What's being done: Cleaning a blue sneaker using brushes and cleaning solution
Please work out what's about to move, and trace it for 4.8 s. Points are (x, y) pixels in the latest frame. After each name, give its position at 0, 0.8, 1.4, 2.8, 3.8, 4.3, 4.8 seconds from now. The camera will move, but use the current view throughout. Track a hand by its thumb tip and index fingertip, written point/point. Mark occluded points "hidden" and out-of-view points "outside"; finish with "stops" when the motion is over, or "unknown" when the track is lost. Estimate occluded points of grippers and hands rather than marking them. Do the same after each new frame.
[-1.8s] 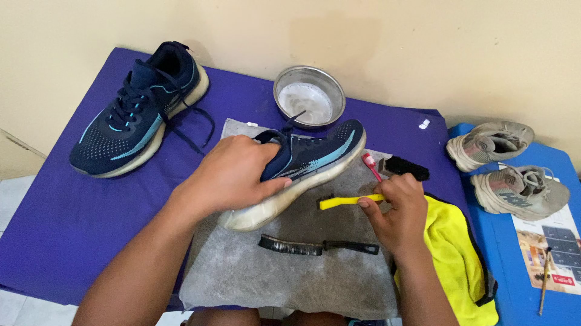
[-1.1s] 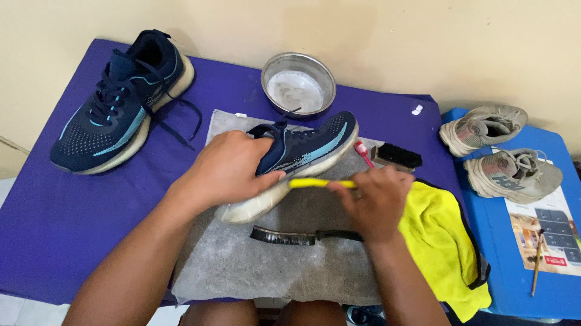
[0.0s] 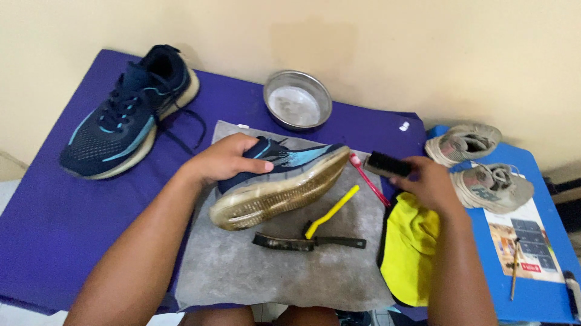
wooden block brush with black bristles: (389, 167) (312, 84) (284, 97) (346, 115) (309, 212) stops
left hand: (275, 169)/(256, 167) (270, 152)/(244, 169) (279, 174)/(253, 166) (284, 160)/(268, 165) (284, 170)/(269, 170) stops
right hand: (395, 181)/(402, 162) (308, 78)/(305, 59) (292, 108)/(288, 93) (346, 132)/(347, 102) (291, 242)/(292, 211) (294, 245)/(294, 214) (293, 242)/(297, 213)

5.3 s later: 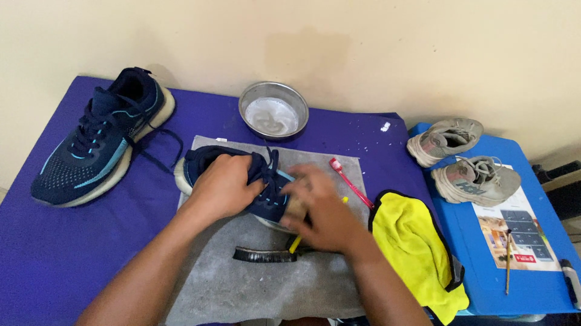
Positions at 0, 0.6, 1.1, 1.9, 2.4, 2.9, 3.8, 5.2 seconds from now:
navy blue sneaker: (260, 187) (259, 189) (260, 190) (267, 195) (262, 208) (264, 207) (280, 191) (257, 196)
wooden block brush with black bristles: (298, 208) (326, 216) (320, 209) (330, 188) (312, 212) (314, 202) (365, 189) (278, 194)
gray towel: (269, 239) (269, 239) (269, 239) (269, 239) (264, 262) (263, 245) (254, 275) (254, 275)
left hand: (260, 181)/(247, 179) (258, 181)/(247, 177) (260, 177)/(250, 177) (282, 169)/(266, 168) (211, 182)/(201, 168) (212, 138)/(191, 115) (265, 206)/(241, 200) (254, 172)/(242, 196)
right hand: (279, 222)/(283, 194) (313, 229)/(319, 205) (303, 221)/(313, 209) (306, 197)/(345, 162) (304, 220)/(287, 188) (296, 220)/(293, 201) (346, 201)/(378, 171) (256, 205)/(287, 158)

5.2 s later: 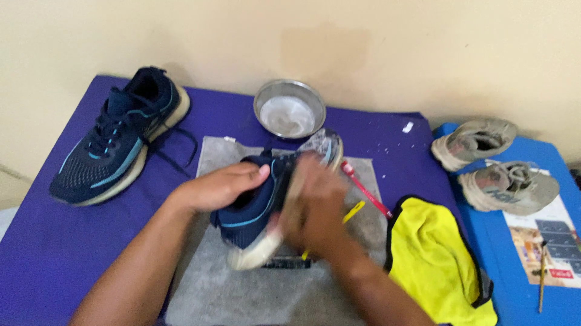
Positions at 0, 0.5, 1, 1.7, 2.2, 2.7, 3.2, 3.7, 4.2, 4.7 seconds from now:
navy blue sneaker: (271, 199) (273, 201) (277, 195) (274, 199) (274, 197) (280, 191) (280, 187) (275, 202) stops
wooden block brush with black bristles: (292, 197) (287, 207) (283, 230) (300, 194) (281, 220) (234, 255) (237, 246) (301, 183) (309, 179) (295, 180)
left hand: (268, 174)/(255, 199) (270, 175)/(260, 201) (272, 177)/(256, 196) (275, 175)/(259, 196) (275, 172)/(259, 193) (274, 166)/(257, 188) (262, 154)/(248, 181) (271, 160)/(260, 196) (267, 163)/(275, 199) (265, 162)/(272, 203)
right hand: (269, 209)/(303, 161) (262, 232)/(288, 172) (261, 268)/(278, 195) (272, 202)/(311, 158) (258, 217)/(315, 175) (257, 220)/(276, 209) (212, 256)/(250, 210) (274, 185)/(303, 150) (258, 219)/(289, 173) (272, 192)/(308, 138)

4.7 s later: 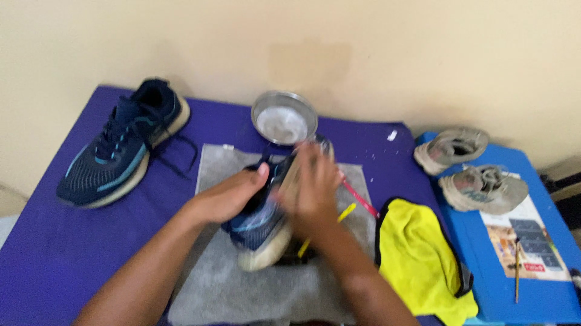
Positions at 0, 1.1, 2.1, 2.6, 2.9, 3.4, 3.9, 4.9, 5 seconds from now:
wooden block brush with black bristles: (290, 183) (295, 197) (304, 193) (313, 182) (305, 185) (300, 184) (301, 187) (295, 183) (266, 223)
left hand: (264, 166)/(269, 206) (256, 169)/(267, 202) (266, 176)/(265, 210) (279, 182)/(250, 211) (276, 181)/(249, 210) (276, 177)/(255, 208) (273, 173)/(258, 207) (266, 168)/(268, 206) (268, 170)/(269, 206)
right hand: (269, 194)/(302, 145) (271, 201)/(302, 159) (282, 207)/(307, 162) (294, 184)/(331, 148) (276, 206)/(297, 160) (297, 177)/(320, 139) (290, 180)/(321, 140) (288, 179)/(324, 135) (300, 168)/(336, 125)

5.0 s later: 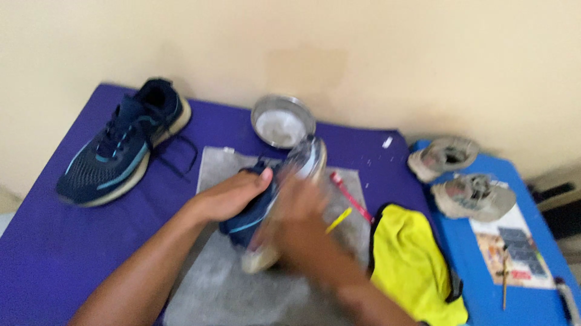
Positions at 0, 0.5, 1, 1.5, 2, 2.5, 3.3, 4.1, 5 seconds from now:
navy blue sneaker: (269, 201) (277, 186) (269, 201) (277, 203) (265, 201) (270, 203) (269, 179) (278, 197) (269, 198)
wooden block brush with black bristles: (274, 217) (335, 194) (344, 191) stops
yellow microfiber cloth: (414, 264) (414, 264) (400, 258) (414, 254) (307, 238) (327, 239) (355, 212) (319, 203) (299, 184)
left hand: (269, 171)/(268, 207) (270, 206)/(241, 208) (276, 212)/(252, 214) (282, 244)/(303, 205) (286, 233)/(267, 224) (282, 222)/(271, 216) (252, 158)/(252, 191) (236, 164)/(258, 211) (232, 168)/(259, 189)
right hand: (299, 169)/(334, 128) (360, 174)/(337, 186) (390, 226)/(407, 206) (455, 208)/(471, 196) (320, 184)/(332, 187) (307, 187)/(303, 178) (413, 196)/(400, 182) (330, 185)/(334, 149) (294, 204)/(274, 185)

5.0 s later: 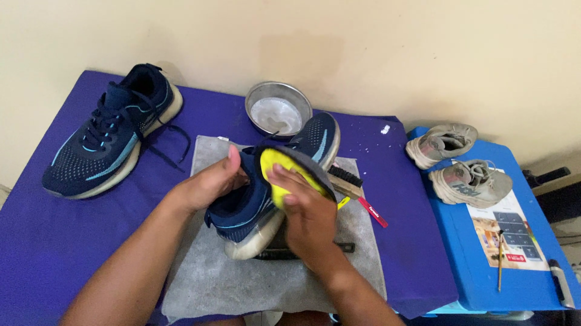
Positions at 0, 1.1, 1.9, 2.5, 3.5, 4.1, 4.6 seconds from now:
navy blue sneaker: (265, 190) (266, 185) (270, 181) (270, 183) (254, 177) (259, 183) (258, 197)
yellow microfiber cloth: (295, 177) (306, 183) (294, 217) (295, 225) (516, 247) (447, 263) (447, 263)
long black handled brush: (290, 252) (290, 252) (290, 252) (290, 252) (290, 252) (317, 263) (407, 180)
left hand: (227, 160)/(256, 181) (235, 146)/(228, 175) (241, 149)/(246, 181) (249, 153)/(230, 177) (223, 135)/(219, 172) (287, 183)/(251, 214) (291, 198)/(262, 229)
right hand: (291, 196)/(270, 177) (311, 181)/(303, 166) (281, 203)/(283, 203) (295, 193)/(291, 188) (561, 202)/(571, 205) (323, 265)/(325, 255) (400, 191)/(403, 192)

